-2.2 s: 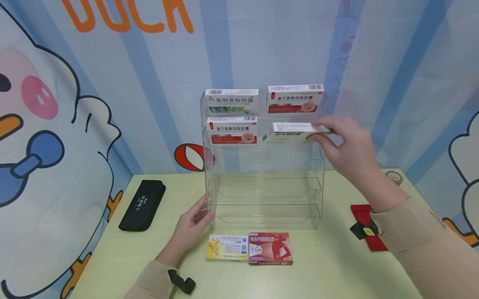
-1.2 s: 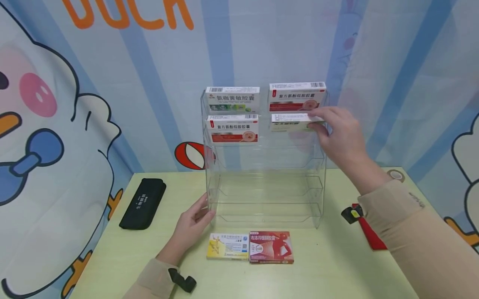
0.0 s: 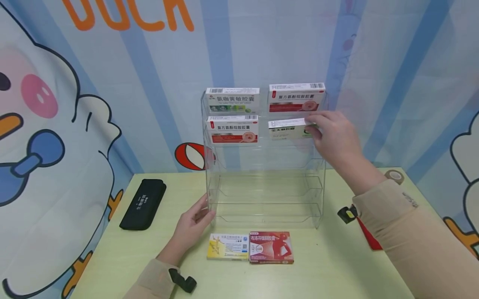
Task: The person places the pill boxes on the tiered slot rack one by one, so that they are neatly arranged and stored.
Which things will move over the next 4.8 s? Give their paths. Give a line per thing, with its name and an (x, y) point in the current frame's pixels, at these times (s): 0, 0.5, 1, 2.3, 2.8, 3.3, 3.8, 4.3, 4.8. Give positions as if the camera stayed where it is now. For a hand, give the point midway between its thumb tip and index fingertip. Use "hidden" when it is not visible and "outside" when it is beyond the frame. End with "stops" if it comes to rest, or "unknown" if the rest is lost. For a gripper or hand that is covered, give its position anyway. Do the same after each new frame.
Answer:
right hand: (300, 126) (302, 126) (296, 136) (273, 215) (273, 229) (275, 234) (277, 235) (280, 236) (282, 234)

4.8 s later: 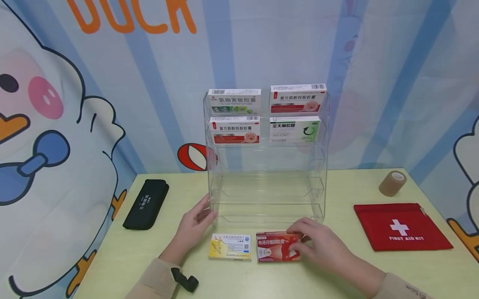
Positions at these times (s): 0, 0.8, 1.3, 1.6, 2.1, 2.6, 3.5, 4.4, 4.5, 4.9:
red pill box: (279, 247) (272, 210) (263, 175) (258, 163) (248, 155) (243, 161) (232, 161) stops
right hand: (283, 234) (280, 203) (273, 173) (269, 162) (257, 154) (251, 158) (243, 159) (244, 175) (242, 183) (237, 215)

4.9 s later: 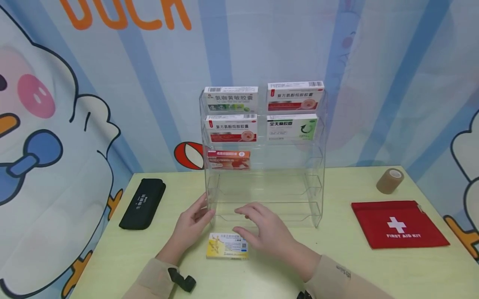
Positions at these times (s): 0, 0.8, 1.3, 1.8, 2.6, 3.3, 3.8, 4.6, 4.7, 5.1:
yellow and white pill box: (228, 246) (228, 246) (227, 246) (228, 246) (236, 248) (253, 226) (274, 193) (289, 151) stops
right hand: (235, 215) (238, 233) (238, 236) (238, 238) (243, 237) (259, 218) (281, 189) (296, 150) stops

